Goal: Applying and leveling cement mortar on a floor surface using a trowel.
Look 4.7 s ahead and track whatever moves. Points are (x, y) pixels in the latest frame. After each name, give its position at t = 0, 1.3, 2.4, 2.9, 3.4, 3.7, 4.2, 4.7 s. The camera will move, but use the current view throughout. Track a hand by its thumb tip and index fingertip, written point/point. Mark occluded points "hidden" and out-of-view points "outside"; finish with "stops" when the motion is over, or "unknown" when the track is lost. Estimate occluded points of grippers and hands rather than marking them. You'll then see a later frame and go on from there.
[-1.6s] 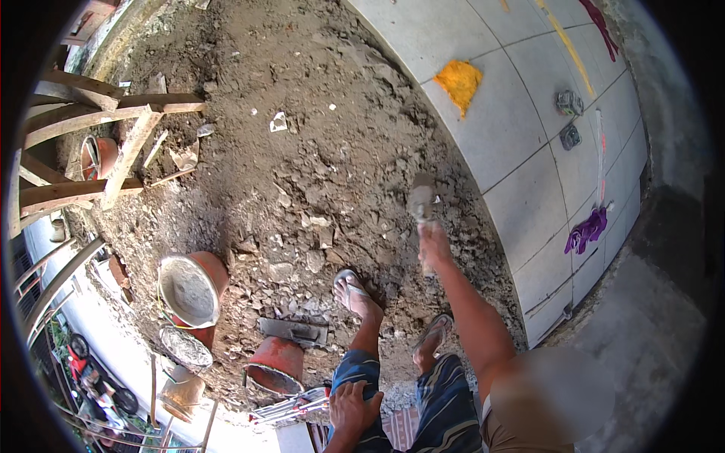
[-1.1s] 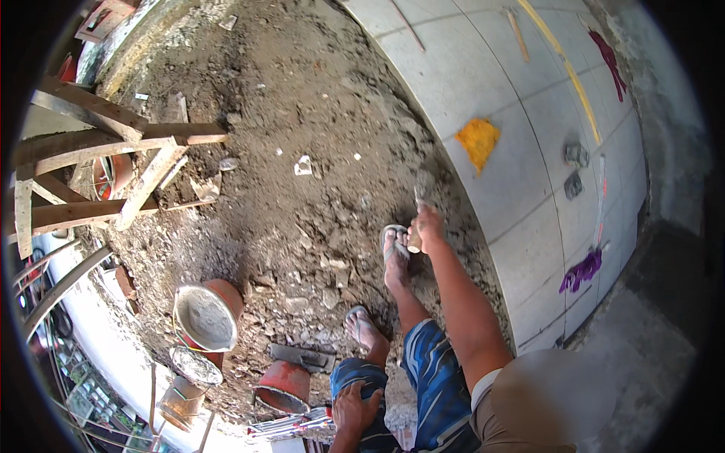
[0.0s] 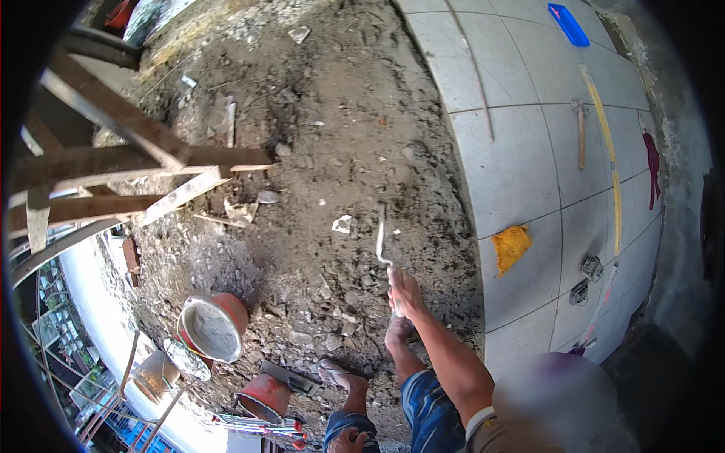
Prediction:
pointed trowel with wooden handle: (384, 255) (419, 85) (370, 50) (394, 36) (374, 27) (392, 56) (368, 101) (376, 105)
left hand: (364, 432)/(354, 424) (334, 365)/(321, 357) (408, 183)/(391, 187) (400, 171)/(384, 175) (399, 171)/(383, 172) (396, 167)/(382, 170) (380, 172)/(368, 172) (379, 175)/(369, 177)
right hand: (391, 269)/(389, 282) (430, 113)/(439, 109) (398, 73)/(404, 66) (414, 52)/(420, 47) (381, 51)/(388, 45) (409, 87)/(414, 77) (374, 130)/(385, 124) (399, 141)/(404, 128)

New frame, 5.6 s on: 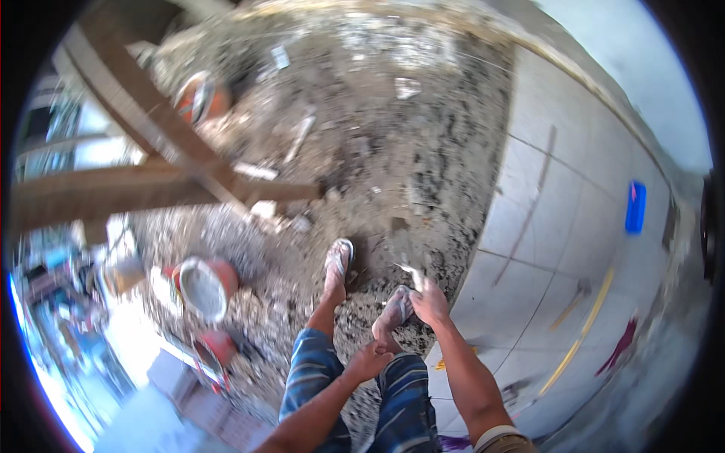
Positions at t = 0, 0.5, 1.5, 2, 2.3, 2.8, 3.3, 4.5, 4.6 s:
pointed trowel with wooden handle: (407, 263) (372, 286) (279, 270) (279, 270) (279, 270) hidden hidden hidden hidden
red bucket with wire handle: (213, 351) (213, 351) (217, 347) (198, 381) (215, 417) (351, 334) (488, 122) (471, 116) (470, 120)
left hand: (392, 356)/(384, 345) (348, 372)/(350, 365) (202, 356)/(206, 359) (196, 401)/(200, 409) outside outside (430, 107)/(416, 122) (425, 136)/(434, 152) (426, 139)/(433, 151)
right hand: (412, 294)/(423, 289) (390, 314)/(404, 303) (261, 360)/(268, 351) (316, 364)/(328, 364) (328, 331)/(326, 339) (408, 289)/(392, 260) (554, 122)/(556, 142) (476, 68)/(498, 67) (477, 79)/(498, 75)

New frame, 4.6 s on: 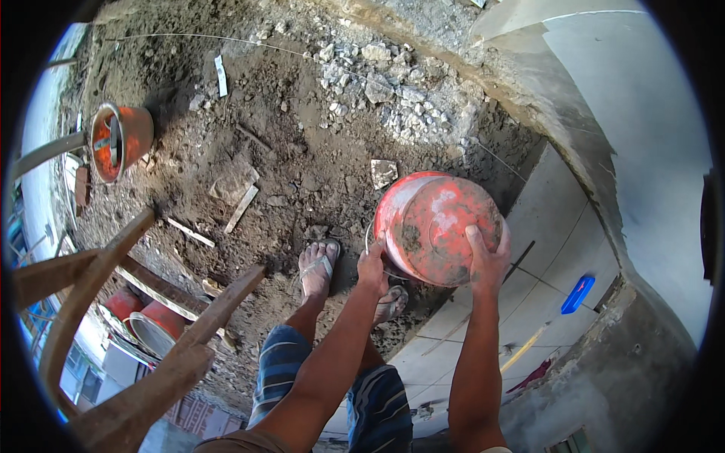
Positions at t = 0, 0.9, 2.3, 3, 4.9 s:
red bucket with wire handle: (437, 229) (451, 176) (454, 157) (401, 170) (98, 321)
left hand: (379, 240)/(383, 242) (372, 246)/(379, 245) (349, 225)/(368, 221) (363, 251)/(375, 250) (82, 412)/(78, 402)
right hand: (469, 228)/(495, 214) (525, 213)/(535, 181) (482, 170)/(483, 147) (425, 149)/(420, 134) (218, 425)/(229, 433)

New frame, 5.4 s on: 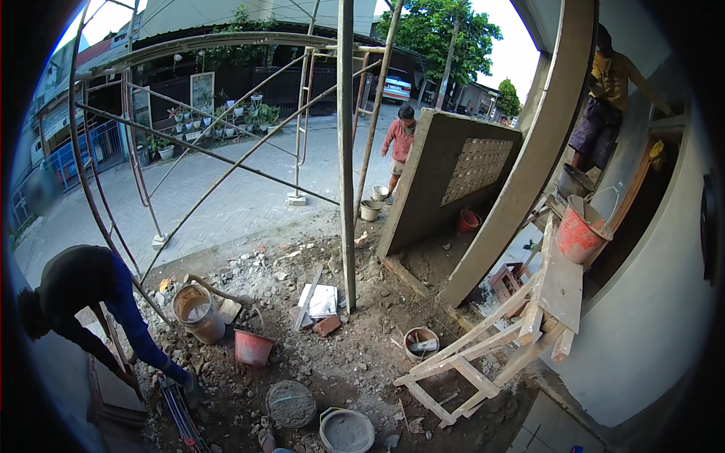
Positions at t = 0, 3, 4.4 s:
red bucket with green handle grip: (290, 403) outside (474, 419)
left hand: outside (404, 448)/(400, 447) (449, 433)/(448, 433)
right hand: outside outside (488, 425)/(492, 425)

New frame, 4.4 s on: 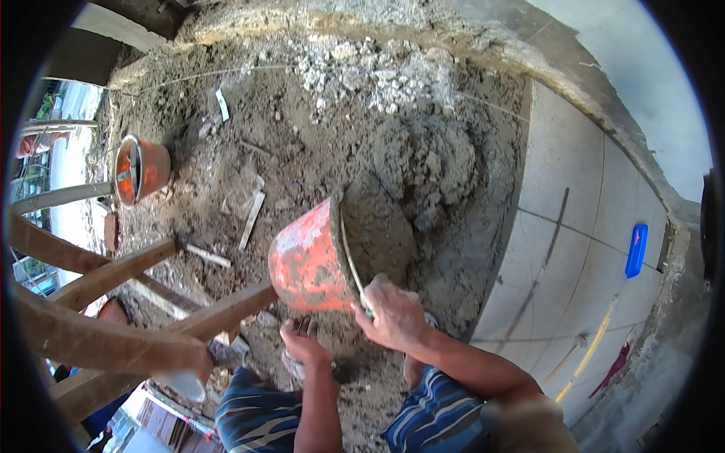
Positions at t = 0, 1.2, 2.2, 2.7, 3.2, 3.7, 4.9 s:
red bucket with green handle grip: (338, 255) (447, 220) (484, 157) (310, 175) (228, 56) (300, 189) (292, 183)
left hand: (290, 322)/(294, 312) (428, 223)/(386, 199) (364, 291)/(367, 102) (233, 186)/(241, 179) (53, 275)/(37, 193) (209, 184)/(217, 169) (222, 204)/(228, 188)
right hand: (354, 307)/(371, 300) (501, 196)/(505, 211) (580, 193)/(568, 185) (340, 129)/(357, 120) (418, 111)/(413, 142) (383, 228)/(391, 211) (354, 195)/(360, 193)

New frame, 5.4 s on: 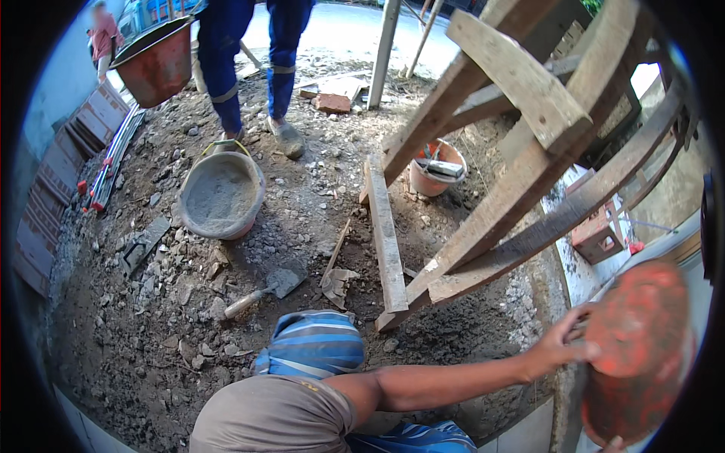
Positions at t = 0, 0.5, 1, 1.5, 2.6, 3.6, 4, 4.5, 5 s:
red bucket with green handle grip: (634, 351) outside (354, 107) (331, 44) hidden hidden hidden hidden hidden
rectangular finishing trowel: (144, 246) (144, 246) (144, 246) hidden (545, 376) (511, 405) (492, 414) (508, 396) (494, 416)
left hand: (589, 346)/(590, 304) (302, 11)/outside (220, 270)/(210, 262) (258, 169)/(257, 151) (538, 404)/(529, 392) (486, 440)/(491, 429) (503, 431)/(512, 420) (503, 434)/(515, 422) (508, 439)/(523, 433)

